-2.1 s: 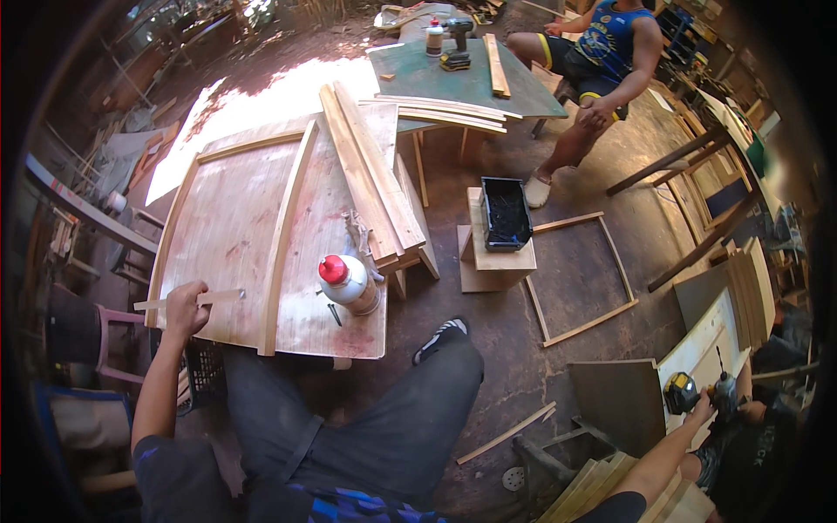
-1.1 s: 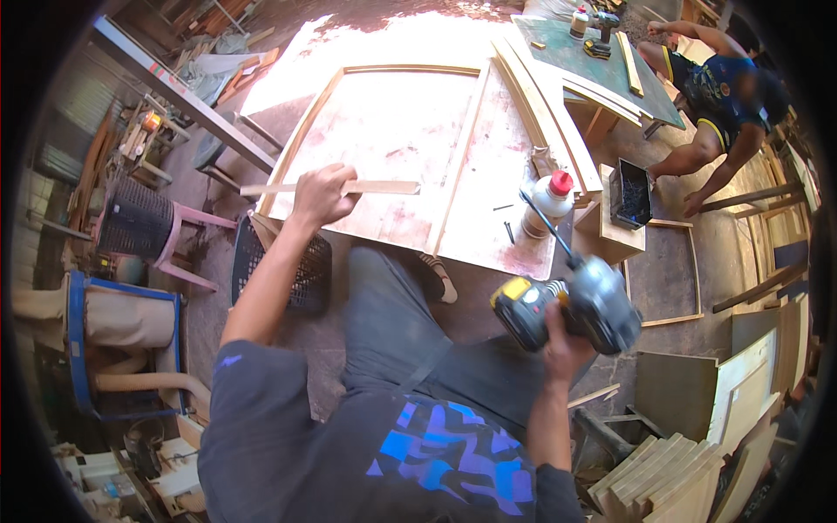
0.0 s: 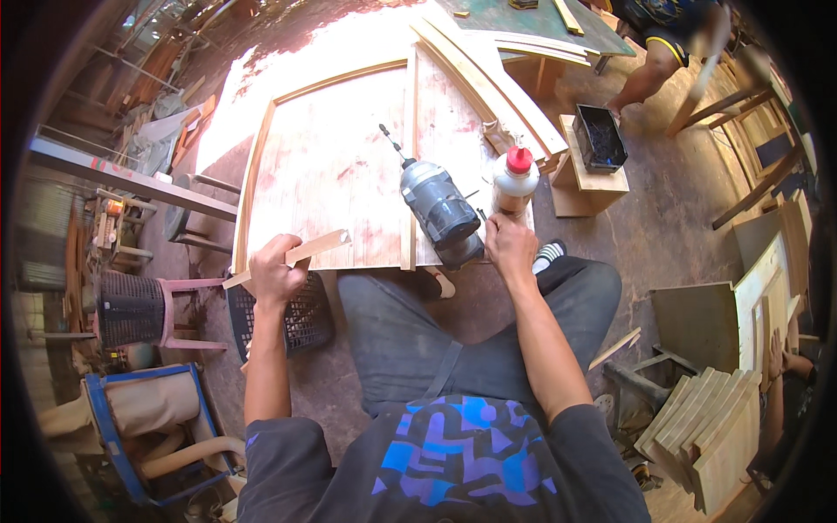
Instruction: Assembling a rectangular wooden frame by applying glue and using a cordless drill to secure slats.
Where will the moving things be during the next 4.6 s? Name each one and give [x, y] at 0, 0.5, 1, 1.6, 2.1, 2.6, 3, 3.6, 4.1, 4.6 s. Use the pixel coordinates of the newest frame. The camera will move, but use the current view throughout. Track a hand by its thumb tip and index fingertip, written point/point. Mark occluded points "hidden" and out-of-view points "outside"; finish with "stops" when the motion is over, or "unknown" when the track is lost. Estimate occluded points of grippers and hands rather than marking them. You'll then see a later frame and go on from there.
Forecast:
short wooden slat: [286, 258] [286, 271] [298, 285] [282, 309] [275, 301] [288, 258] [307, 259] [318, 264] stops
gray and yellow cordless drill: [445, 216] [445, 216] [445, 216] [445, 216] [445, 216] [449, 207] [483, 219] [524, 310] stops
black screw: hidden hidden hidden [396, 106] [391, 111] [377, 115] [367, 124] [435, 258] stops
left hand: [303, 251]/[298, 245] [304, 262]/[298, 257] [315, 276]/[309, 272] [301, 297]/[293, 301] [297, 291]/[286, 293] [329, 259]/[303, 258] [350, 260]/[326, 253] [363, 262]/[335, 256] stops
right hand: [490, 223]/[494, 222] [506, 229]/[508, 221] [433, 90]/[432, 86] [390, 102]/[388, 106] [399, 115]/[395, 118] [447, 245]/[455, 211] [464, 241]/[471, 217] [536, 299]/[508, 288] [531, 297]/[503, 287] [529, 295]/[502, 284]

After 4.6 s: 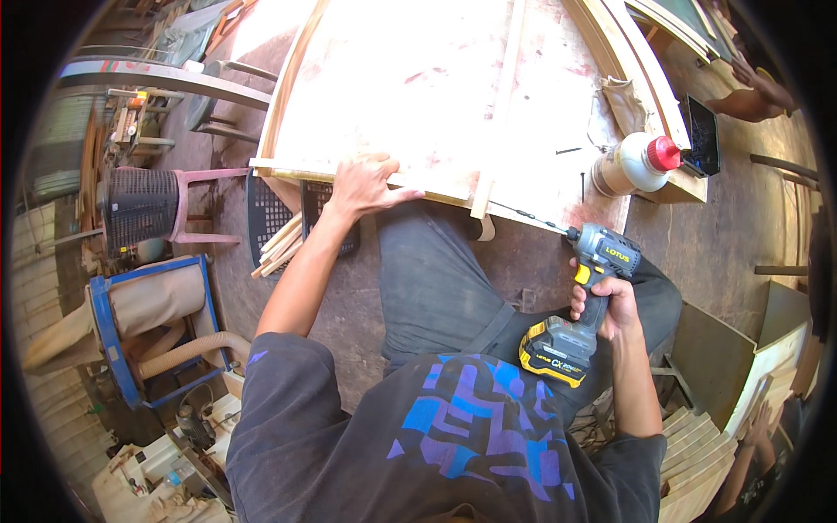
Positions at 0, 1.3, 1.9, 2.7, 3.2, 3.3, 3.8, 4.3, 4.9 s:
short wooden slat: [362, 180] [432, 246] [440, 253] [440, 251] [404, 234] [385, 223] [436, 257] [425, 247] [356, 183]
black screw: [501, 205] [512, 208] [524, 213] [524, 211] [524, 211] [523, 211] [520, 209] [521, 209] [501, 213]
left hand: [421, 191]/[388, 176] [453, 252]/[461, 230] [466, 256]/[472, 237] [464, 257]/[475, 235] [465, 247]/[436, 220] [448, 234]/[424, 206] [460, 263]/[472, 226] [471, 257]/[454, 221] [396, 198]/[387, 183]
right hand: [600, 288]/[572, 261] [611, 281]/[580, 261] [614, 285]/[590, 271] [611, 285]/[590, 269] [606, 282]/[581, 265] [606, 280]/[581, 263] [605, 281]/[582, 265] [603, 280]/[578, 263] [601, 279]/[573, 264]

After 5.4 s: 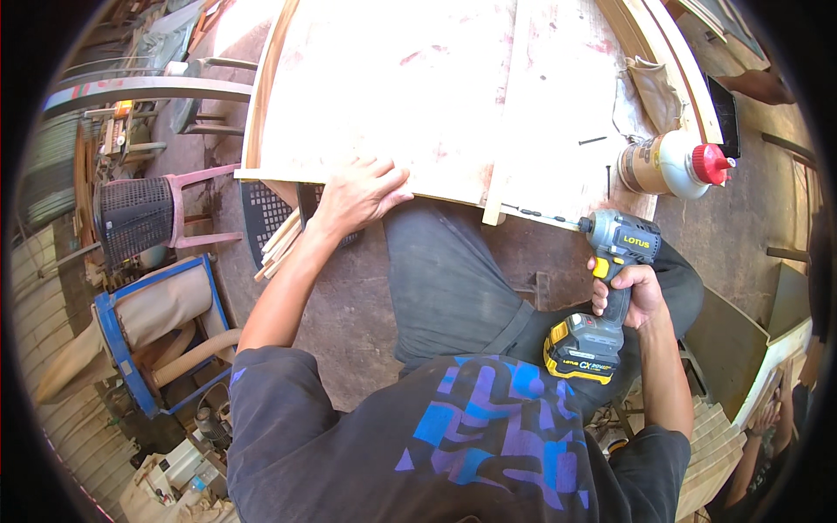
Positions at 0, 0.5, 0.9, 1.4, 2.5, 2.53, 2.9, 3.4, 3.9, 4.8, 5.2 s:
black screw: [511, 207] [512, 206] [519, 206] hidden [519, 206] [520, 205] [529, 207] [546, 201] [545, 198] [536, 205] [537, 203]
left hand: [410, 196]/[401, 175] [415, 195]/[406, 175] [417, 195]/[408, 176] [418, 198]/[409, 177] [437, 196]/[422, 178] [441, 198]/[425, 180] [450, 199]/[434, 181] [456, 201]/[432, 185] [461, 203]/[438, 189] stops

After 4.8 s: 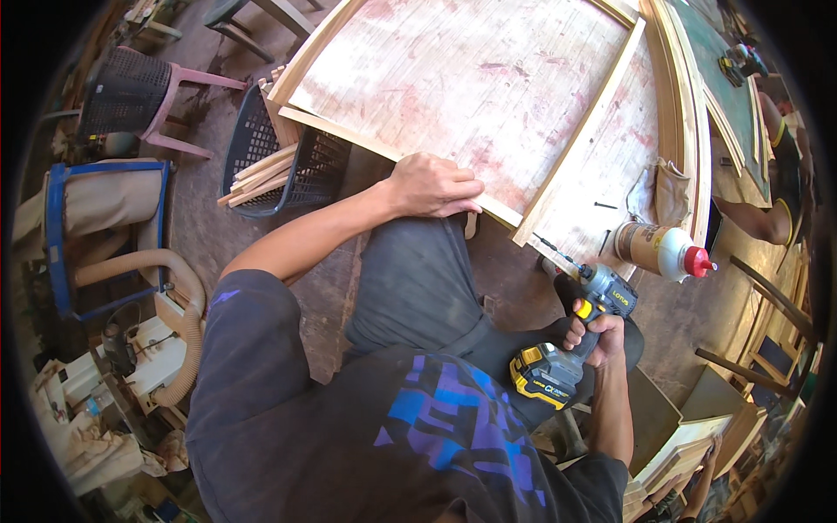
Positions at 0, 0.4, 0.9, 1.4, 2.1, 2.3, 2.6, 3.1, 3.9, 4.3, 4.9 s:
gray and yellow cordless drill: [585, 329] [586, 329] [586, 329] [586, 329] [585, 328] [583, 329] [576, 334] [568, 340] stops
three-sided wooden frame: [588, 128] [588, 128] [588, 128] [588, 128] [588, 128] [588, 128] [594, 143] [591, 152] [585, 158] [576, 155] [579, 161]
left hand: [479, 211]/[467, 190] [479, 211]/[469, 189] [480, 210]/[465, 191] [480, 211]/[471, 191] [483, 210]/[470, 193] [481, 211]/[469, 193] [476, 213]/[472, 193] [473, 219]/[466, 199] [473, 227]/[472, 207] [481, 230]/[463, 216] [482, 239]/[452, 231]
right hand: [598, 326]/[578, 305] [599, 326]/[579, 306] [599, 325]/[579, 305] [600, 323]/[578, 304] [597, 323]/[578, 303] [596, 322]/[577, 304] [590, 327]/[572, 306] [580, 335]/[563, 316] [576, 337]/[556, 317] stops

